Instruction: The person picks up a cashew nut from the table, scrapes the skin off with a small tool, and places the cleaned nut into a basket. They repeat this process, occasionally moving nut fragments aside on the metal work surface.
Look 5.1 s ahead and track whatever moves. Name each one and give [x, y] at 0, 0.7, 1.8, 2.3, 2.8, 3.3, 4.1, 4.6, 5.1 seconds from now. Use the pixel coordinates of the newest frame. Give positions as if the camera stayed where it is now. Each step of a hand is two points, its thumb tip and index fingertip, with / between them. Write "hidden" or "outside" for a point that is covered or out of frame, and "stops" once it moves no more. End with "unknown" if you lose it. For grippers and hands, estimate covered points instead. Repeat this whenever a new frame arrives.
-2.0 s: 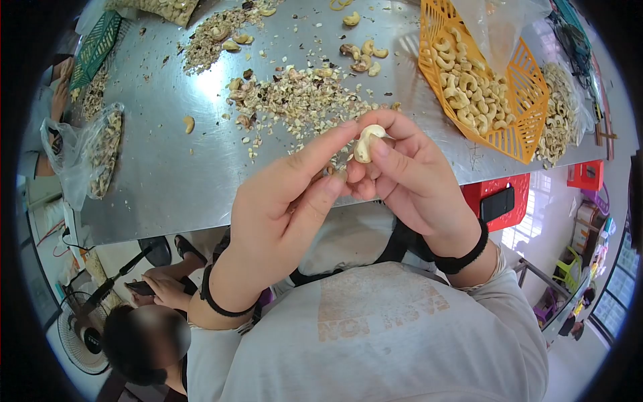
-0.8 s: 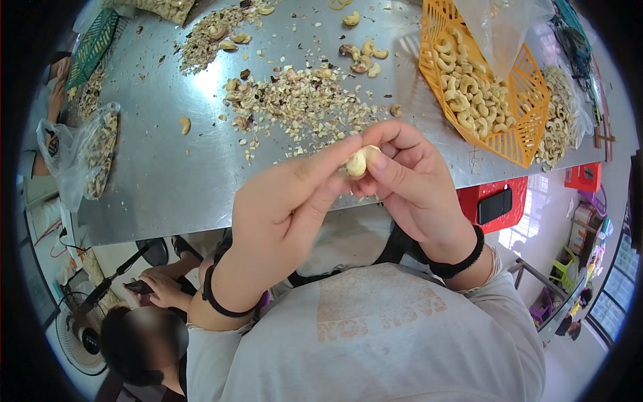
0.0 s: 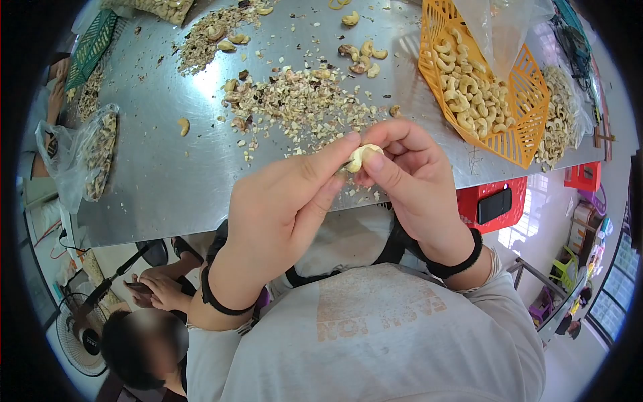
pale cashew nut: [362, 156] [362, 153] [501, 99] hidden hidden hidden hidden hidden hidden
small wooden-handled scraping knife: [344, 166] [334, 162] [314, 200] [272, 182] [221, 169] [197, 127] [161, 145] stops
left hand: [335, 180]/[353, 139] [327, 171]/[342, 140] [317, 162]/[345, 136] [265, 137]/[291, 114] [214, 126]/[239, 101] [204, 127]/[213, 114] [170, 137]/[156, 138] [165, 141]/[156, 147] [163, 142]/[152, 142]
right hand: [376, 158]/[365, 140] [379, 163]/[371, 138] [504, 111]/[510, 92] [548, 126]/[552, 114] [400, 180]/[403, 164] [382, 166]/[381, 153] [375, 155]/[370, 148] stops

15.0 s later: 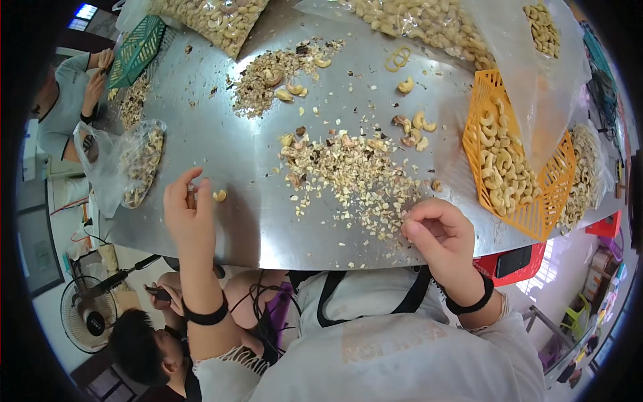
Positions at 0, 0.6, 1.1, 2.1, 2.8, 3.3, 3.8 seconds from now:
small wooden-handled scraping knife: [192, 197] hidden hidden hidden [374, 252] [363, 248] [375, 235]
yellowish cashew nut with skin patches: [283, 94] hidden hidden hidden hidden [386, 228] [398, 229]
left hand: [202, 184]/[197, 172] [294, 99]/[279, 83] [297, 114]/[285, 104] [404, 234]/[398, 211] [396, 261]/[406, 233] [388, 258]/[398, 225] [378, 244]/[391, 210]
right hand: [410, 229]/[411, 220] [410, 240]/[407, 231] [406, 248]/[401, 238] [396, 247]/[388, 230] [397, 234]/[387, 228] [399, 242]/[391, 226] [420, 234]/[397, 222]

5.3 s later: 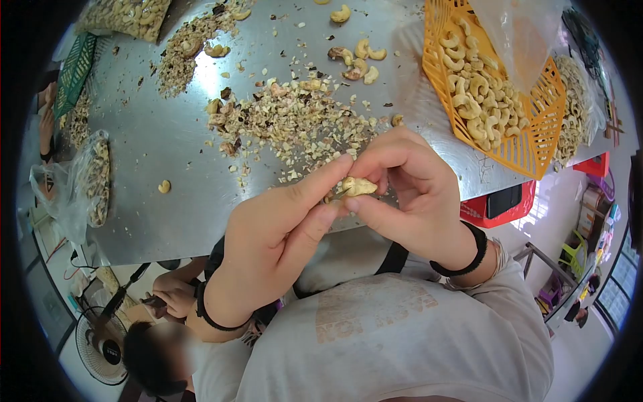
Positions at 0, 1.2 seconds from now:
small wooden-handled scraping knife: [334, 193] [298, 85]
left hand: [326, 210]/[338, 158] [308, 93]/[299, 80]
right hand: [355, 200]/[359, 175] [401, 201]/[411, 175]

